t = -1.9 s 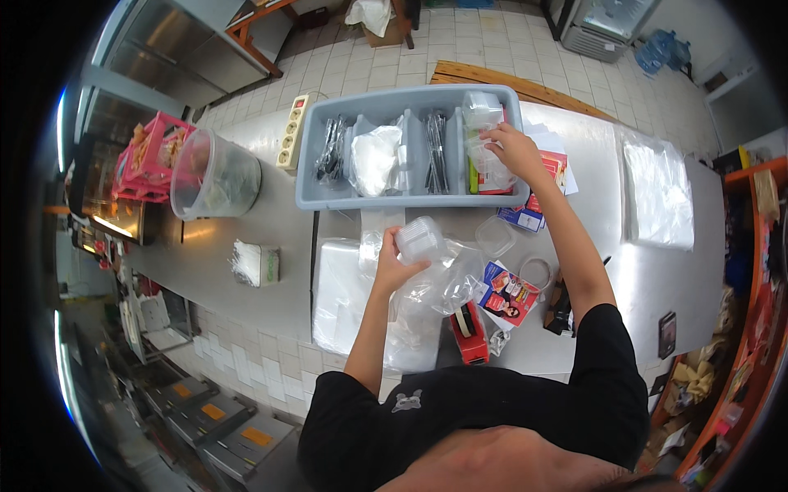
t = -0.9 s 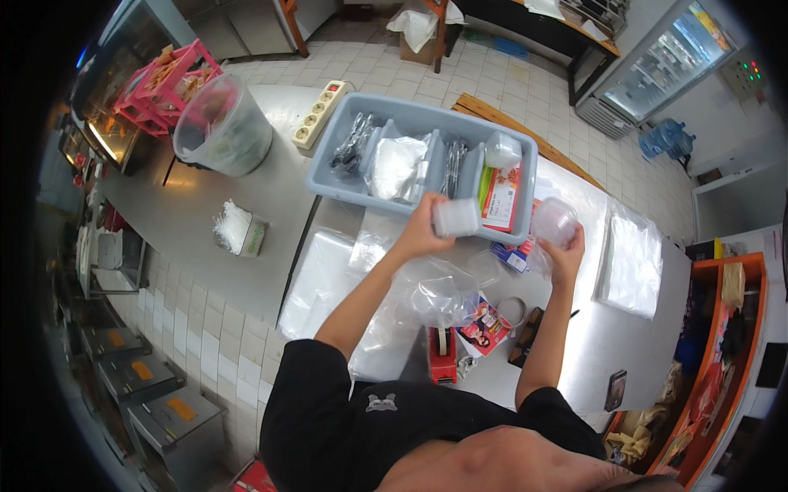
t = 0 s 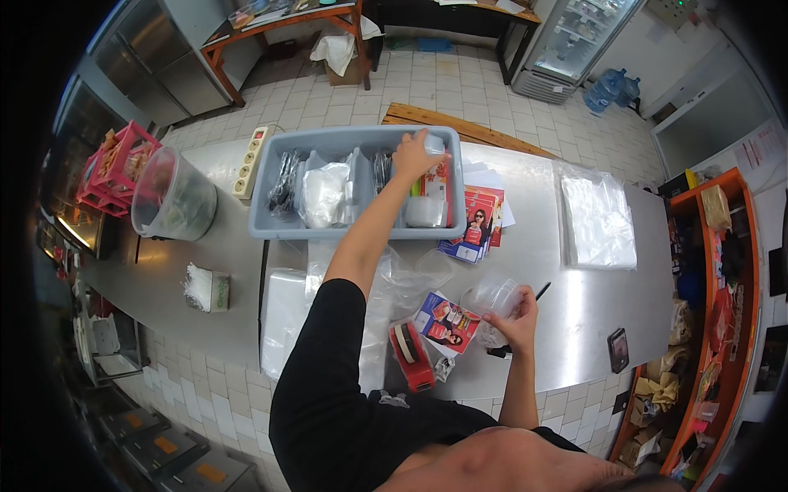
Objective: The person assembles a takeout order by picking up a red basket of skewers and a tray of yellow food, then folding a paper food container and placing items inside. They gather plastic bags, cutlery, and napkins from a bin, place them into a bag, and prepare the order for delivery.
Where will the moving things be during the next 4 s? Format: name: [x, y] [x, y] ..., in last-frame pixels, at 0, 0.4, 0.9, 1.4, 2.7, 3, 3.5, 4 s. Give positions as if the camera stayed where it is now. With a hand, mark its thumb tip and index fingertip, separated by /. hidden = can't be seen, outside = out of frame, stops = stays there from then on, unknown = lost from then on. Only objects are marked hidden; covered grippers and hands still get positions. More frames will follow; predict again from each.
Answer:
stack of clear plastic containers: [495, 299] [493, 309] [478, 283] [468, 296] [428, 186] [431, 190] [425, 193] [425, 198]
stack of clear plastic cups: [431, 146] [426, 148] [447, 228] [441, 260] [428, 168] [433, 176] [426, 177] [424, 182]
left hand: [443, 163]/[422, 131] [432, 158]/[414, 127] [447, 260]/[441, 196] [446, 271]/[421, 236] [431, 193]/[425, 149] [438, 201]/[432, 160] [429, 203]/[434, 166] [424, 238]/[426, 183]
right hand: [485, 317]/[508, 294] [485, 329]/[507, 307] [476, 313]/[483, 288] [461, 325]/[484, 269] [478, 331]/[505, 293] [483, 340]/[506, 307] [471, 329]/[484, 302] [438, 270]/[449, 266]

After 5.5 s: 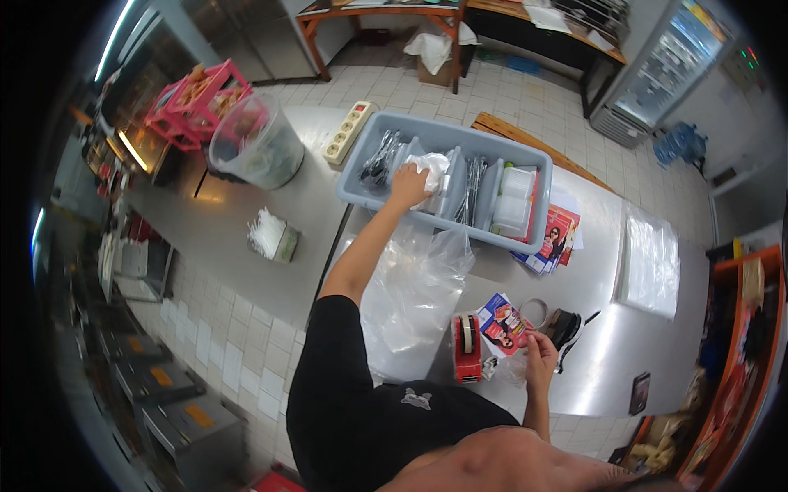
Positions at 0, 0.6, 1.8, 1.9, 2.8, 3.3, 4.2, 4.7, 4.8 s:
single clear plastic lid: [522, 360] [510, 408] [449, 406] [448, 407] [520, 373] [497, 370] [475, 439] [480, 450] [547, 403]
crumpled clear plastic bag: [416, 280] [416, 280] [409, 313] [408, 315] [402, 330] [353, 287] [402, 306] [416, 293] [436, 305]
left hand: [426, 193]/[426, 175] [424, 201]/[415, 182] [337, 261]/[302, 228] [347, 267]/[322, 233] [358, 334]/[361, 330] [283, 287]/[294, 272] [362, 272]/[342, 280] [381, 279]/[399, 250] [404, 290]/[423, 265]
right hand: [531, 335]/[527, 331] [528, 392]/[525, 385] [437, 376]/[440, 372] [438, 379]/[440, 375] [510, 368]/[519, 365] [495, 365]/[504, 356] [446, 423]/[449, 425] [461, 433]/[475, 420] [521, 390]/[532, 369]

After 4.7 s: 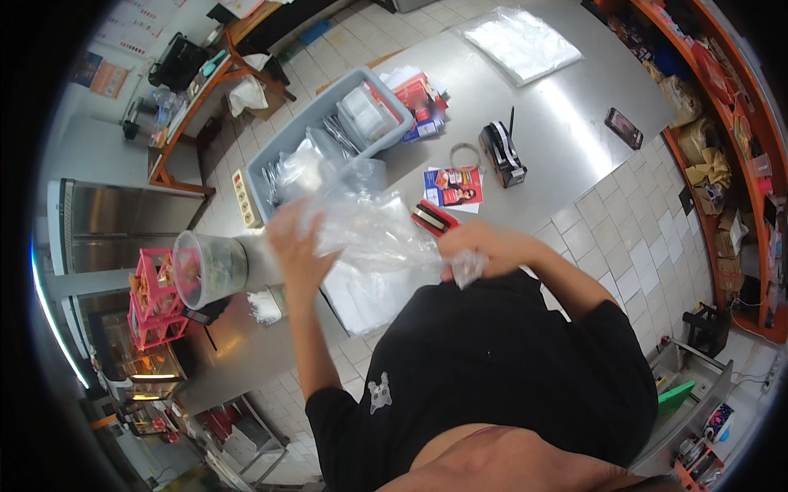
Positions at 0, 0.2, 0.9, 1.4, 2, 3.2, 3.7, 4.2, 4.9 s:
single clear plastic lid: [467, 266] [494, 190] hidden hidden hidden hidden hidden hidden hidden
crumpled clear plastic bag: [373, 231] [400, 224] [375, 243] [358, 241] [364, 245] [372, 240] stops
small bunch of red and blue flyers: [453, 187] [453, 187] [453, 187] [450, 184] [337, 213] [282, 278] [312, 242] [450, 94] [421, 86]
empty tape roll ring: [464, 157] [464, 157] [454, 164] [425, 185] [373, 227] [393, 203] [388, 217] [384, 229] [384, 229]
left hand: [322, 242]/[303, 212] [351, 235]/[345, 208] [328, 265]/[336, 260] [306, 263]/[325, 254] [329, 256]/[327, 252] [274, 284]/[271, 277] [310, 252]/[295, 243] [432, 180]/[407, 168] [423, 120]/[421, 121]
right hand: [452, 272]/[454, 253] [477, 204]/[470, 184] [464, 148]/[469, 145] [465, 164]/[462, 153] [369, 215]/[367, 214] [392, 169]/[386, 173] [376, 227]/[368, 187] [457, 104]/[454, 105] [429, 84]/[433, 80]

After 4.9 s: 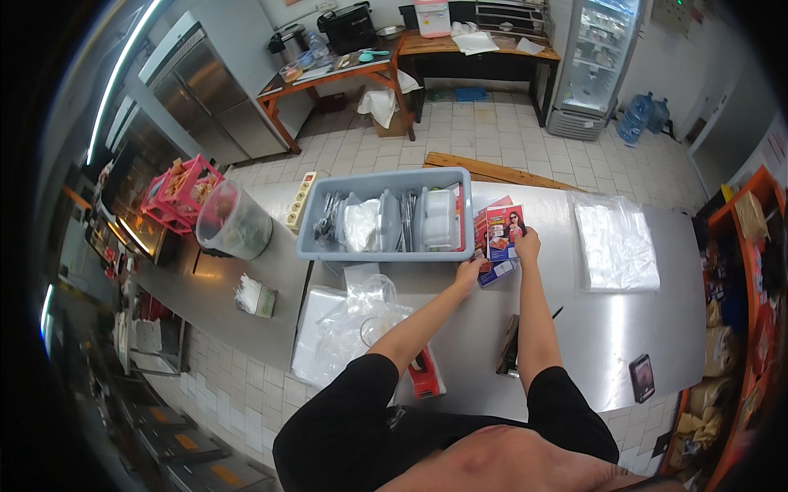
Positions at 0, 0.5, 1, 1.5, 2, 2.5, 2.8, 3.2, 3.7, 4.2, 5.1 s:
small bunch of red and blue flyers: [504, 232] [499, 237] [506, 231] [513, 247] [518, 262] [528, 263] [534, 271] [547, 279] [524, 273] [528, 279] [528, 281]
large pile of red and blue flyers: [492, 250] [502, 248] [504, 239] [508, 255] [512, 271] [523, 269] [530, 274] [548, 269] [527, 266] [530, 273] [531, 281]
white paper sheet: hidden hidden hidden hidden [493, 219] [502, 243] [502, 257] [520, 231] [527, 250] [532, 258] hidden
left hand: [484, 260]/[483, 259] [497, 243]/[481, 235] [505, 231]/[474, 221] [510, 238]/[481, 228] [517, 256]/[492, 239] [502, 245]/[495, 232] [510, 258]/[503, 243] [520, 248]/[515, 234] [506, 241]/[516, 249] [502, 257]/[512, 261] [519, 266]/[513, 248]
right hand: [513, 232]/[519, 229] [506, 236]/[523, 224] [509, 231]/[515, 233] [517, 245]/[525, 247] [522, 264]/[524, 248] [532, 264]/[536, 253] [542, 267]/[545, 258] [553, 278]/[558, 266] [528, 286]/[543, 261] [529, 292]/[540, 267] [520, 296]/[536, 271]

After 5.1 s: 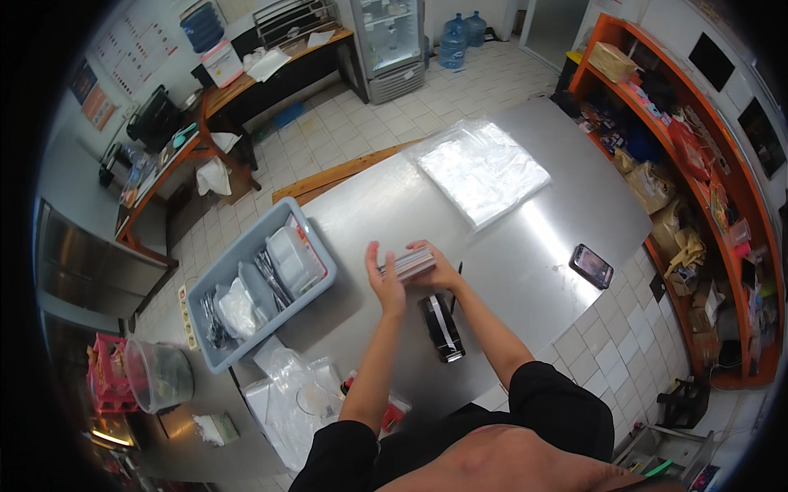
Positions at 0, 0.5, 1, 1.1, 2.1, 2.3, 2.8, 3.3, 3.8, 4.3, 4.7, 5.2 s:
crumpled clear plastic bag: [305, 400] [305, 400] [305, 400] [305, 400] [305, 400] [305, 400] [305, 400] [305, 400] [313, 412] [269, 463] [265, 460] [329, 472]
small bunch of red and blue flyers: [409, 263] [403, 253] [398, 244] [387, 239] [349, 246] stops
large pile of red and blue flyers: [409, 263] [403, 253] [398, 244] [387, 239] [349, 246] stops
empty tape roll ring: [313, 400] [313, 400] [313, 400] [313, 400] [313, 400] [313, 400] [313, 400] [313, 400] [313, 400] [273, 466] [277, 477] hidden
thin clear wrapper scrap: hidden hidden hidden hidden hidden hidden [221, 407] [305, 443] hidden hidden hidden hidden
left hand: [387, 257]/[374, 243] [446, 262]/[419, 230] [337, 282]/[320, 270] [341, 288]/[324, 276] [244, 369]/[240, 370] [252, 359]/[248, 357] [226, 418]/[227, 411] [306, 448]/[298, 439] [286, 404]/[279, 397] [210, 472]/[207, 474] [238, 468]/[216, 448] outside/[267, 473]
right hand: [412, 281]/[411, 248] [422, 268]/[422, 247] [404, 240]/[404, 227] [388, 230]/[387, 221] [416, 238]/[424, 218] [453, 297]/[460, 276] [400, 376]/[407, 357] [309, 441]/[302, 436] [329, 417]/[328, 408] [345, 455]/[349, 440] [344, 481]/[340, 486] [472, 476]/[497, 486]

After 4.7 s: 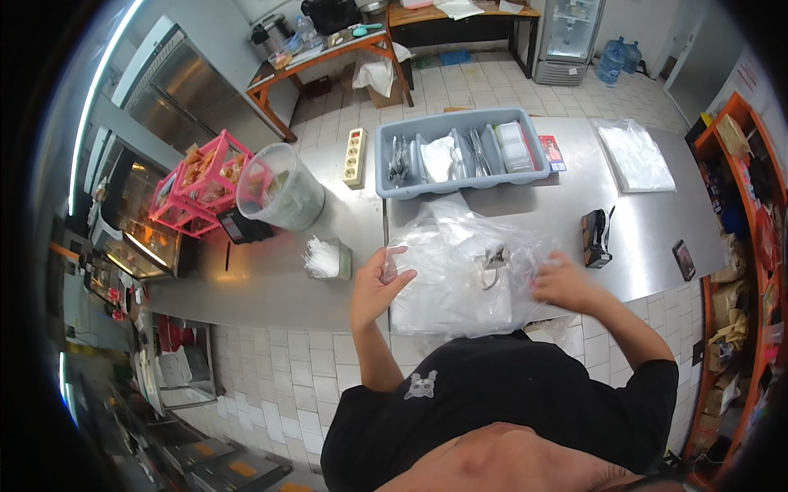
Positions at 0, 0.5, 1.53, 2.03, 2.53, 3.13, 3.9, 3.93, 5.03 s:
crumpled clear plastic bag: [468, 261] [575, 255] [638, 316] [641, 299] [648, 299] [632, 280] [638, 289] [639, 288] [625, 280]
small clear plastic packet: [451, 215] [451, 215] [446, 220] [500, 111] [541, 133] [541, 138] [545, 136] [545, 135] [529, 122]
left hand: [403, 273]/[389, 244] [480, 311]/[483, 263] [432, 223]/[432, 218] [509, 132]/[505, 121] [542, 167]/[536, 158] [555, 145]/[550, 129] [543, 140]/[536, 133] [542, 141]/[535, 134] [537, 141]/[536, 134]
right hand: [543, 297]/[547, 295] [671, 265]/[682, 277] [717, 312]/[719, 316] [708, 311]/[710, 323] [704, 315]/[707, 323] [690, 293]/[694, 301] [695, 297]/[699, 305] [695, 295]/[698, 304] [684, 279]/[690, 281]

